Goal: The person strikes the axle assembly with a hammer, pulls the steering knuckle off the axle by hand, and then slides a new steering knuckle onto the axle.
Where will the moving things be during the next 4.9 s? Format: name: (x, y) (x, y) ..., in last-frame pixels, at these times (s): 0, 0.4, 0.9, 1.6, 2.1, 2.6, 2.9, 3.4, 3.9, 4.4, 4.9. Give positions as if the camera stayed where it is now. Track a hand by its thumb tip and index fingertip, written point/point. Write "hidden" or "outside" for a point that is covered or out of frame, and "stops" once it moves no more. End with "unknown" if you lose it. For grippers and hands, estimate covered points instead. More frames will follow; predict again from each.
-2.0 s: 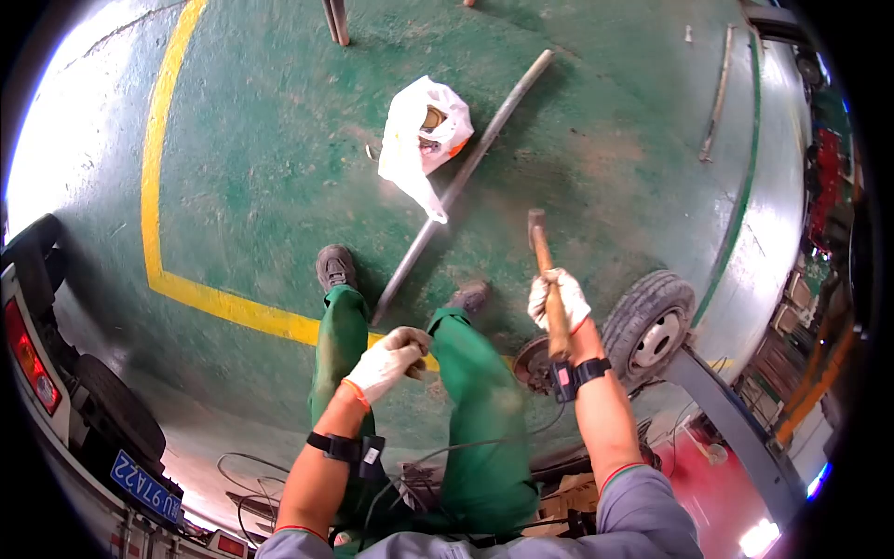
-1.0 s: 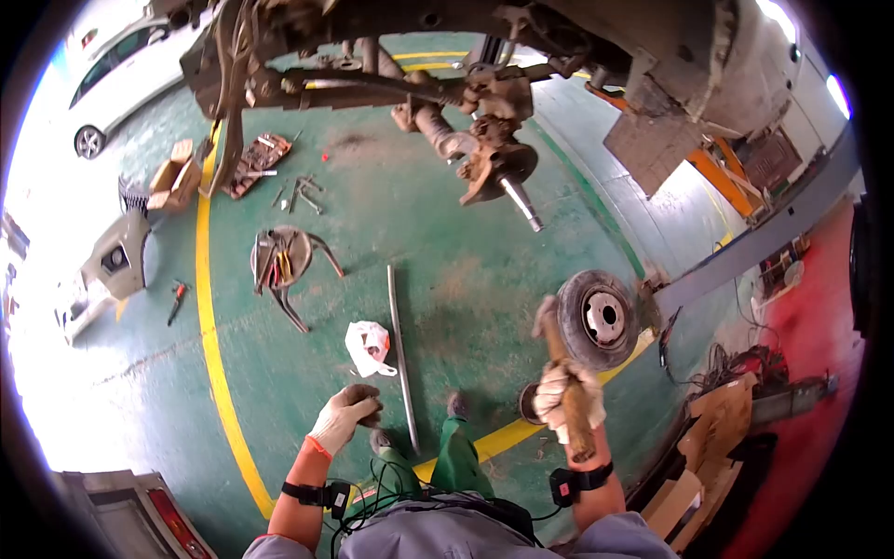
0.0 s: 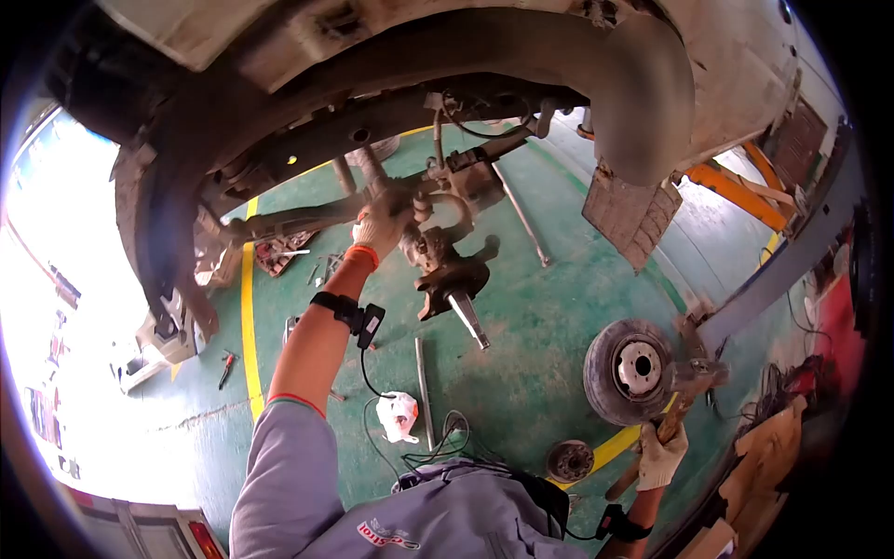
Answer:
wooden-handled sledgehammer: (673, 416) (680, 433) (683, 419) (684, 420) (685, 414) (689, 414) (686, 413) (686, 415) (685, 419) (685, 430) (686, 429)
left hand: (409, 209)/(403, 197) (419, 194)/(414, 182) (421, 197)/(421, 186) (433, 189)/(427, 184) (424, 193)/(419, 186) (417, 200)/(416, 186) (426, 198)/(418, 185) (412, 205)/(415, 192) (423, 204)/(428, 182) (416, 194)/(409, 177) (409, 198)/(401, 184)
right hand: (652, 423)/(656, 422) (659, 427)/(663, 427) (665, 410)/(670, 411) (665, 416)/(670, 418) (665, 410)/(670, 411) (667, 411)/(674, 410) (666, 409)/(672, 410) (666, 412)/(671, 413) (666, 415)/(671, 415) (667, 426)/(673, 425) (669, 426)/(675, 428)

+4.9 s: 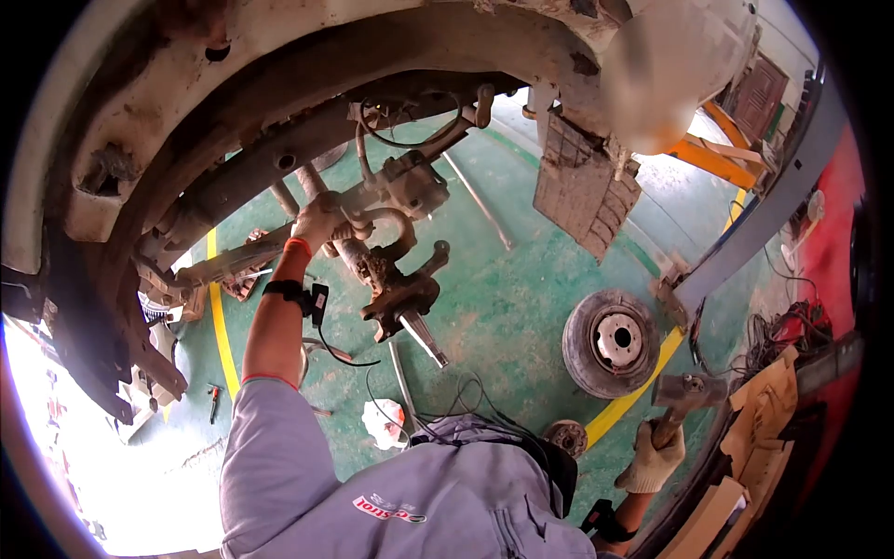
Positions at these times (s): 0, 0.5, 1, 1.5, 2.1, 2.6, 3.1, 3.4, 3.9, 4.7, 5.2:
wooden-handled sledgehammer: (666, 425) (663, 423) (658, 413) (644, 399) (488, 314) (285, 358) (262, 362) (339, 324) (281, 340) (297, 312) (314, 305)
left hand: (350, 213)/(341, 197) (359, 209)/(356, 197) (361, 210)/(353, 199) (307, 205)/(311, 200) (475, 430)/(459, 395) (354, 436)/(357, 438) (360, 414)/(361, 405) (363, 399)/(370, 415) (334, 390)/(341, 397) (313, 380)/(321, 389) (334, 373)/(342, 382)
right hand: (648, 422)/(654, 424) (643, 425)/(650, 432) (639, 414)/(651, 429) (623, 407)/(636, 417) (443, 332)/(449, 327) (289, 395)/(296, 390) (274, 396)/(289, 394) (327, 341)/(333, 353) (293, 339)/(300, 355) (279, 328)/(288, 341) (301, 309)/(302, 325)

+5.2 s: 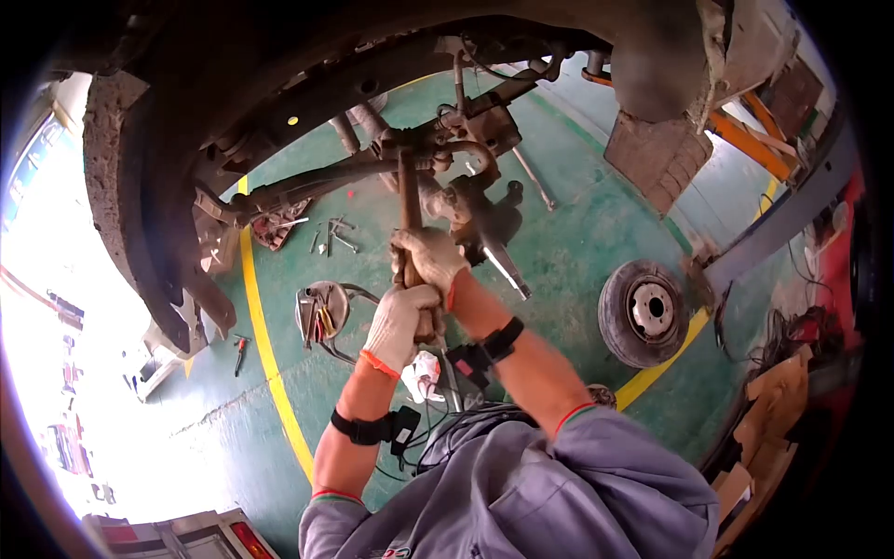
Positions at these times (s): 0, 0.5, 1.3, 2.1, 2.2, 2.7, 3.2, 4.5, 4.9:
wooden-handled sledgehammer: (411, 221) (358, 258) (405, 227) (348, 261) (342, 274) (325, 275) (347, 265) (318, 293) (393, 243)
left hand: (432, 294)/(438, 304) (438, 300)/(445, 301) (425, 298)/(433, 312) (427, 305)/(434, 310) (424, 301)/(431, 303) (411, 317)/(416, 317) (412, 320)/(421, 331) (405, 323)/(412, 329) (425, 318)/(430, 330)
right hand: (391, 227)/(389, 246) (365, 281)/(373, 291) (386, 246)/(390, 261) (352, 293)/(361, 299) (359, 302)/(367, 303) (331, 305)/(343, 309) (343, 294)/(348, 298) (339, 325)/(349, 324) (375, 268)/(379, 278)

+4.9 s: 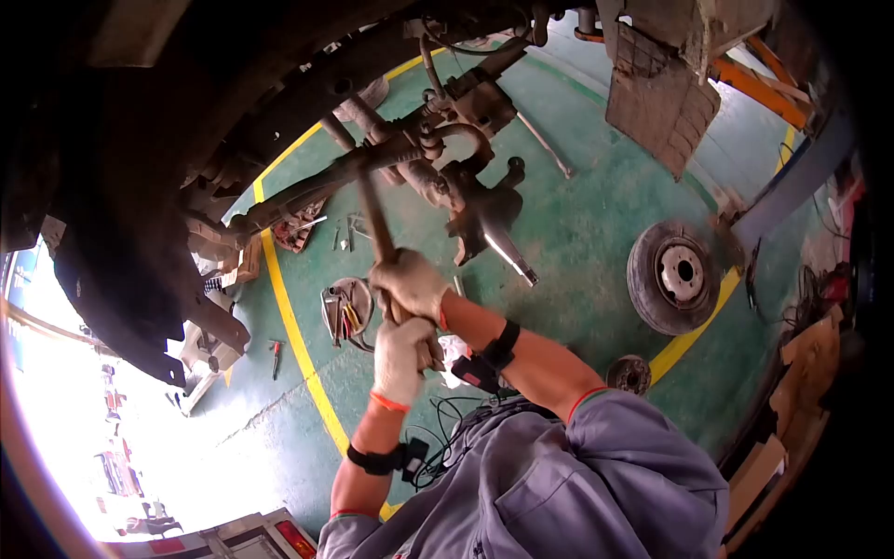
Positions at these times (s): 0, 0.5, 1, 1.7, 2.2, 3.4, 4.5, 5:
wooden-handled sledgehammer: (383, 246) (400, 225) (401, 225) (442, 278) (529, 186) (435, 49) (522, 108) (525, 209)
left hand: (421, 319)/(428, 331) (440, 305)/(444, 319) (439, 297)/(450, 309) (473, 385)/(476, 374) (588, 335)/(595, 319) (500, 123)/(510, 108) (572, 255)/(580, 261) (517, 359)/(507, 350)
right hand: (369, 272)/(376, 281) (392, 245)/(396, 260) (401, 245)/(403, 252) (406, 305)/(413, 312) (458, 267)/(470, 262) (346, 191)/(362, 152) (433, 203)/(450, 199) (465, 246)/(469, 250)

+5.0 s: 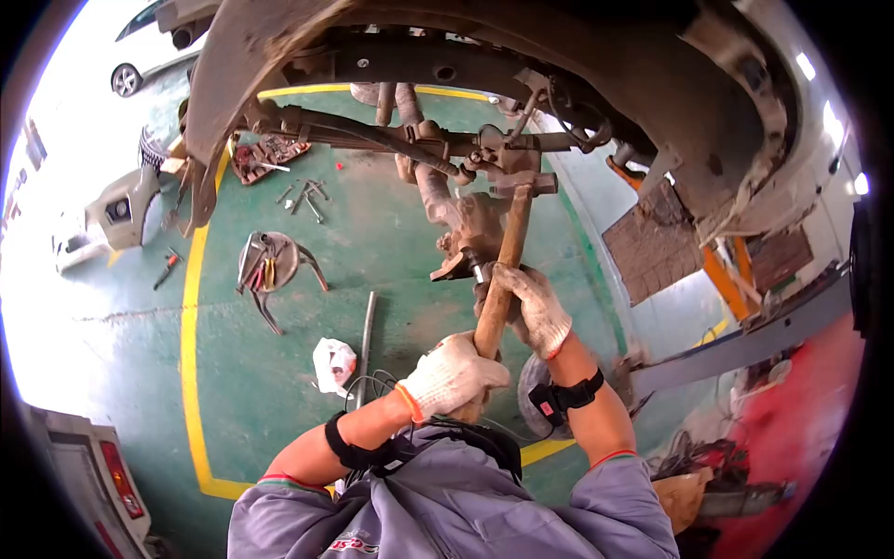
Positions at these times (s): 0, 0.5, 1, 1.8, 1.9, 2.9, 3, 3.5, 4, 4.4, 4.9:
wooden-handled sledgehammer: (506, 266) (449, 293) (311, 392) (296, 372) stops
steel steering link rod: (370, 134) (370, 134) (370, 134) (370, 134) (370, 134) (371, 138) (387, 133) (389, 135) (383, 134) stops
left hand: (501, 376)/(486, 368) (434, 409)/(421, 397) (309, 400)/(299, 409) (273, 431)/(269, 438) (267, 419)/(264, 425) (416, 137)/(436, 154) (414, 137)/(438, 157) (439, 137)/(460, 144) (426, 139)/(447, 153) (431, 142)/(447, 150) (433, 141)/(453, 150)
right hand: (502, 263)/(490, 269) (430, 279)/(415, 277) (453, 318)/(441, 324) (505, 303)/(496, 307) (513, 300)/(503, 302) (502, 157)/(508, 150) (494, 159)/(499, 157) (482, 157)/(485, 153) (483, 156)/(487, 151) (475, 154)/(476, 144) (469, 155)/(467, 150)

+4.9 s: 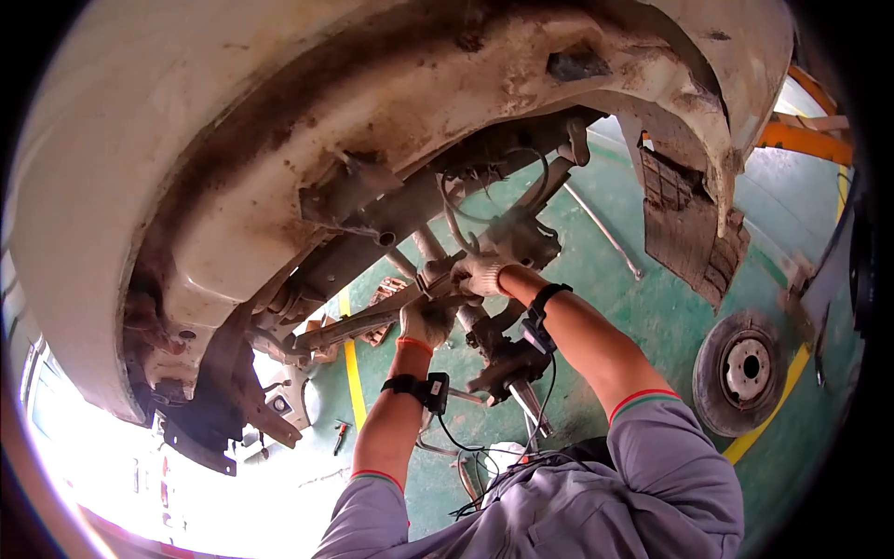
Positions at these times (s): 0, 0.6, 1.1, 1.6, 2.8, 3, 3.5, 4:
steel steering link rod: (380, 316) (381, 317) (379, 318) (364, 323) (367, 340) (364, 338) stops
left hand: (427, 290)/(450, 283) (425, 292)/(448, 289) (424, 289)/(441, 281) (422, 292)/(440, 286) (418, 322)/(405, 311) (427, 325)/(414, 308) (437, 325)/(425, 314) (435, 316)/(426, 317)
right hand: (452, 289)/(456, 279) (458, 285)/(466, 264) (459, 294)/(454, 276) (452, 287)/(458, 266) (467, 278)/(464, 268) (468, 279)/(466, 269) (537, 284)/(538, 284) (629, 328)/(629, 327)

